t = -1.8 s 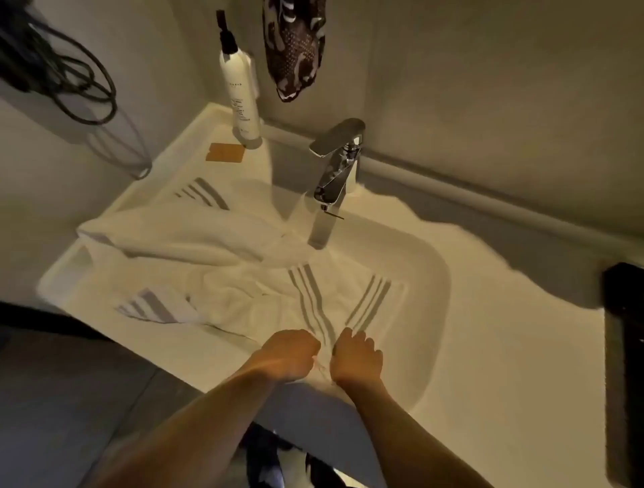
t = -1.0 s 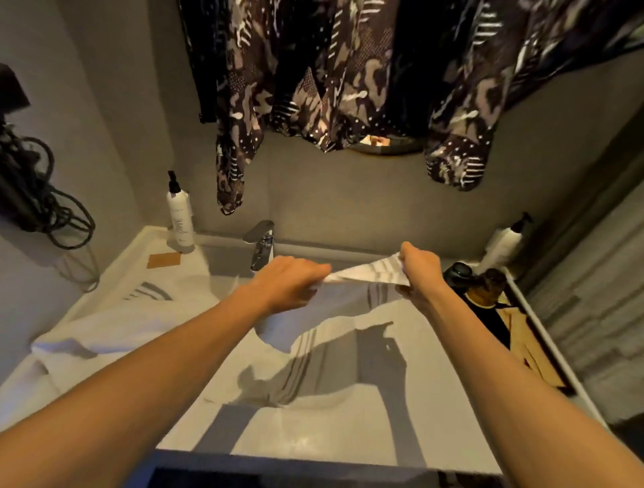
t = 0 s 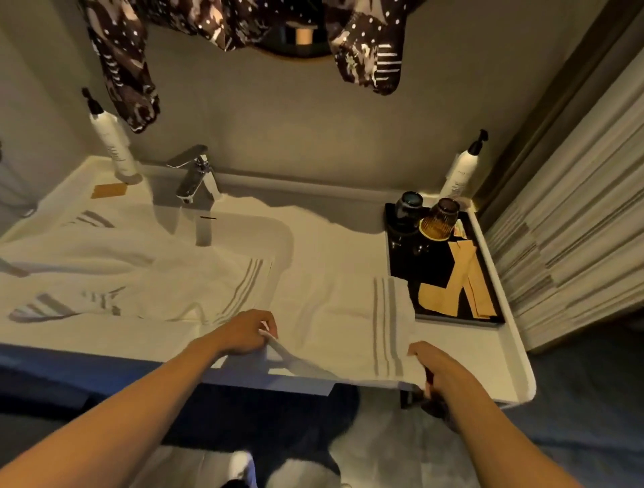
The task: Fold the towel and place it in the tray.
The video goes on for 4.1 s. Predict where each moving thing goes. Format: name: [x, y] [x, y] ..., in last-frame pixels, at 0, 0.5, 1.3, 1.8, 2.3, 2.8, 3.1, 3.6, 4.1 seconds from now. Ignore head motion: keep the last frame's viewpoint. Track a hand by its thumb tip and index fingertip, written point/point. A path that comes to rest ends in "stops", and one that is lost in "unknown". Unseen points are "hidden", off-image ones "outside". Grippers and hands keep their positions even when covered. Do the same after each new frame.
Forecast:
small white towel with grey stripes: [340, 327] [333, 308] [342, 323] [371, 321] [330, 319] [335, 319] [341, 320] [329, 303] [339, 315]
left hand: [257, 338]/[272, 338] [290, 281]/[270, 280] [289, 298]/[278, 287] [327, 336]/[334, 331] [300, 293]/[298, 298] [321, 330]/[325, 305] [327, 339]/[336, 323] [322, 297]/[329, 310] [332, 312]/[319, 325]
right hand: [409, 359]/[404, 368] [387, 301]/[397, 295] [401, 312]/[415, 305] [426, 303]/[434, 307] [334, 290]/[333, 310] [338, 318]/[349, 295] [359, 322]/[375, 321] [317, 317]/[327, 313] [346, 327]/[362, 323]

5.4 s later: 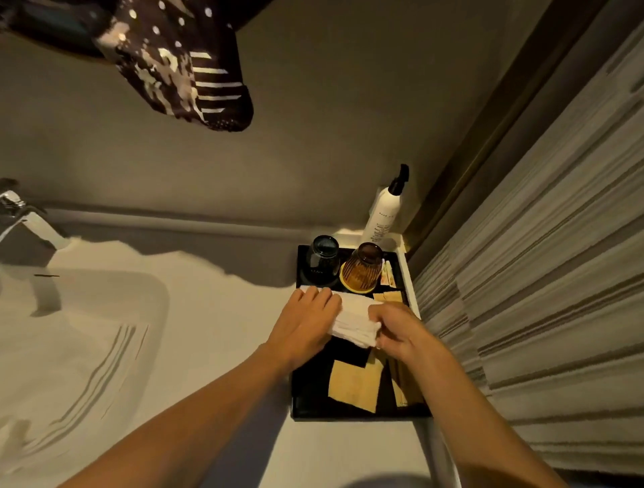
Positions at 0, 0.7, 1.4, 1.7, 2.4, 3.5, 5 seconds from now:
small white towel with grey stripes: [347, 316] [339, 292] [342, 298] stops
small white towel with grey stripes: [55, 377] [55, 377] [55, 377] [55, 377] [43, 375] [297, 347] [252, 381]
left hand: [331, 331]/[336, 308] [320, 325]/[325, 305] [245, 303]/[245, 289] [35, 392]/[39, 393] outside [194, 332]/[188, 333] [222, 434]/[240, 403]
right hand: [368, 325]/[357, 310] [348, 324]/[342, 302] [256, 283]/[252, 283] [95, 355]/[106, 363] outside [360, 301]/[343, 307] [307, 366]/[324, 376]

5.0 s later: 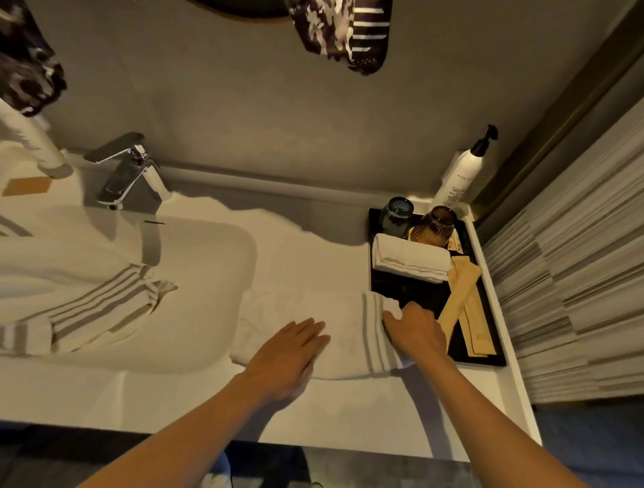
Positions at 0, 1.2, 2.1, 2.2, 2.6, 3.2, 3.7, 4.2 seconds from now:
small white towel with grey stripes: [322, 330] [305, 342] [318, 342] [321, 341] [300, 329] [304, 330] [343, 337] [422, 290]
left hand: [313, 359]/[325, 336] [270, 324]/[273, 311] [298, 369]/[316, 348] [299, 358]/[307, 346] [281, 322]/[286, 338] [286, 328]/[272, 344] [327, 300]/[329, 305] [400, 276]/[383, 255]
right hand: [388, 308]/[401, 320] [332, 308]/[332, 327] [336, 338]/[364, 319] [338, 331]/[366, 316] [296, 336]/[286, 335] [294, 347]/[327, 336] [348, 348]/[346, 337] [442, 283]/[458, 276]

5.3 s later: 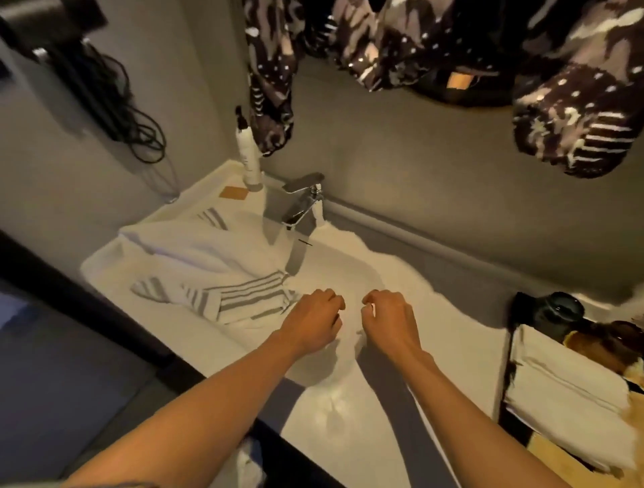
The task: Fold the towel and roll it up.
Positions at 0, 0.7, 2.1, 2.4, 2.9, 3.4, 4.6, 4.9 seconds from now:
large white towel with grey stripes: [206, 267] [171, 232] [354, 427] [397, 467] [419, 480] [467, 478] [422, 476] outside
left hand: [339, 315]/[343, 305] [220, 279]/[223, 277] outside outside outside [420, 445]/[425, 414] [248, 406]/[232, 374] [388, 453]/[396, 436]
right hand: [372, 304]/[366, 299] [239, 294]/[243, 288] [469, 432]/[462, 440] [536, 471]/[547, 437] [583, 440]/[589, 426] [499, 457]/[498, 430] [440, 472]/[451, 448] outside

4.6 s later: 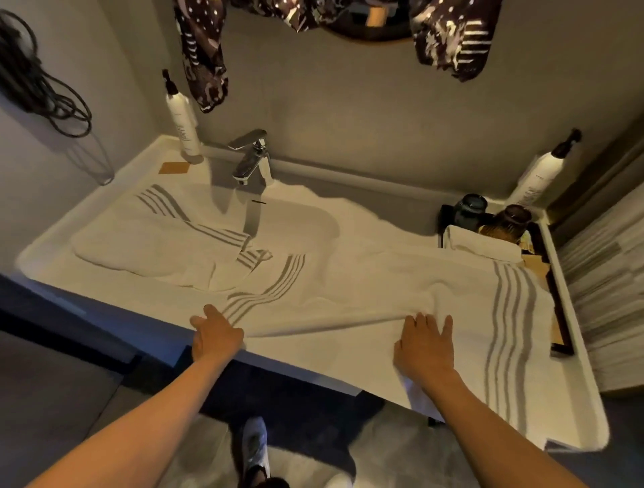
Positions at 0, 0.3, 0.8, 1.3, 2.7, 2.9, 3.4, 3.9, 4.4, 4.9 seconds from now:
large white towel with grey stripes: [387, 317] [390, 319] [381, 314] [415, 315] [317, 310] [309, 310] [318, 309] [356, 310] [351, 304] [349, 301]
left hand: [236, 338]/[214, 318] [363, 335]/[366, 323] [428, 363]/[427, 332] [429, 349]/[428, 322] [257, 294]/[246, 305] [254, 286]/[249, 301] [266, 299]/[259, 305] [295, 315]/[279, 310] [293, 261]/[291, 271] [304, 255]/[300, 253]
right hand: [403, 337]/[409, 322] [472, 354]/[479, 338] [534, 334]/[534, 353] [640, 298]/[628, 297] [302, 299]/[309, 294] [272, 273]/[279, 279] [343, 284]/[361, 273] [428, 294]/[435, 291] [340, 244]/[338, 239] [319, 247]/[324, 236]

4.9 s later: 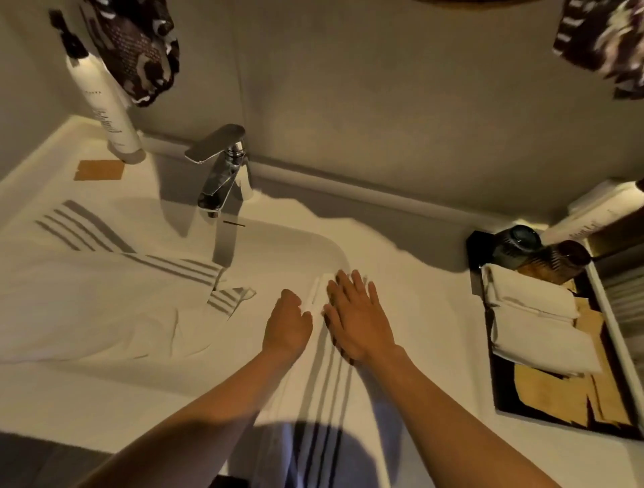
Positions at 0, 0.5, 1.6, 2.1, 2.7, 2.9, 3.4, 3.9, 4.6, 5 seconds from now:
large white towel with grey stripes: [377, 382] [389, 408] [397, 435] outside [408, 429] [399, 380] [394, 367] [402, 367] [406, 419] [452, 439]
left hand: [307, 311]/[302, 306] [396, 464]/[387, 417] outside outside [328, 422]/[336, 409] [326, 322]/[333, 315] [386, 374]/[394, 341] [384, 393]/[404, 362] [378, 457]/[389, 413] [458, 477]/[467, 437]
right hand: [332, 304]/[333, 282] [421, 448]/[435, 412] outside outside [508, 418]/[494, 426] [503, 360]/[496, 388] [406, 363]/[411, 335] [473, 397]/[495, 392] [469, 429]/[495, 427] [535, 439]/[534, 436]

